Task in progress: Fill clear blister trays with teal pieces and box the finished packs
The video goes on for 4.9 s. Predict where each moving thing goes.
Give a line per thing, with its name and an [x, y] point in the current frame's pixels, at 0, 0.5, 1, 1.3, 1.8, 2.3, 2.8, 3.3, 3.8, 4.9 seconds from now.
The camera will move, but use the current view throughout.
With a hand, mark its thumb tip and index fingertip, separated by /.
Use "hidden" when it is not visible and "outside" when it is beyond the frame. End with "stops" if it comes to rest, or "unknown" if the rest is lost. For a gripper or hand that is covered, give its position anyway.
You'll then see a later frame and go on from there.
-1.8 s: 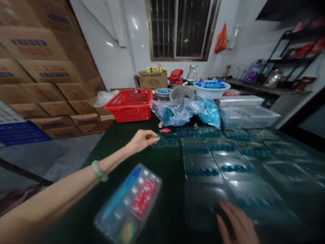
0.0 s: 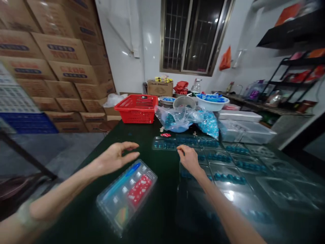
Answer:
stack of clear trays with blue pens and red packets: [127, 198] [133, 182] [127, 164] stops
clear tray with blue pen and red packet: [127, 192] [133, 175] [127, 155] [128, 150] [143, 204] [134, 212] stops
clear blister lid with teal pieces: [198, 211] [198, 211] [198, 211] [198, 211] [198, 211] [188, 206] [157, 218] [123, 231] [125, 200] [140, 202]
left hand: [139, 154]/[139, 145] [125, 199]/[134, 167] [126, 168]/[130, 147] [125, 168]/[131, 143] [130, 228]/[146, 181] outside/[171, 213] [138, 220]/[139, 182] outside/[100, 184] [83, 211]/[110, 182] [136, 219]/[132, 195]
right hand: [181, 150]/[177, 149] [149, 176]/[147, 172] [169, 182]/[168, 168] [203, 228]/[202, 206] [216, 242]/[208, 238] [196, 232]/[190, 228] outside outside [159, 210]/[149, 200] [155, 188]/[155, 176]

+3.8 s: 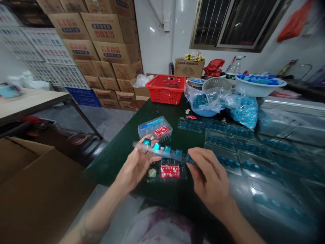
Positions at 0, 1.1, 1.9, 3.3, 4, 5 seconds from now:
clear tray with blue pen and red packet: [166, 169] [166, 169] [123, 162] stops
clear tray with blue pen and red packet: [155, 128] [155, 128] [155, 128] [184, 174] stops
clear blister lid with teal pieces: [165, 152] [168, 163] [123, 160] stops
clear blister lid with teal pieces: [225, 160] [225, 160] [225, 160] [225, 160] [207, 159] [187, 160]
left hand: [138, 150]/[151, 139] [166, 172]/[162, 156] [126, 167]/[131, 141] [168, 185]/[185, 165] [183, 158]/[190, 142] [179, 166]/[188, 162]
right hand: [192, 167]/[189, 154] [180, 156]/[180, 148] [174, 129]/[174, 126] [228, 176]/[224, 170] [229, 175]/[225, 172] [193, 175]/[192, 180]

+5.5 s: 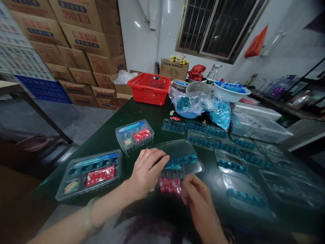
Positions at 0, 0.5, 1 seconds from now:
clear blister lid with teal pieces: [175, 160] [169, 162] [169, 177]
left hand: [160, 162]/[170, 158] [148, 167]/[159, 161] [154, 181]/[153, 161]
right hand: [185, 182]/[185, 190] [207, 170]/[209, 154] [195, 188]/[196, 172]

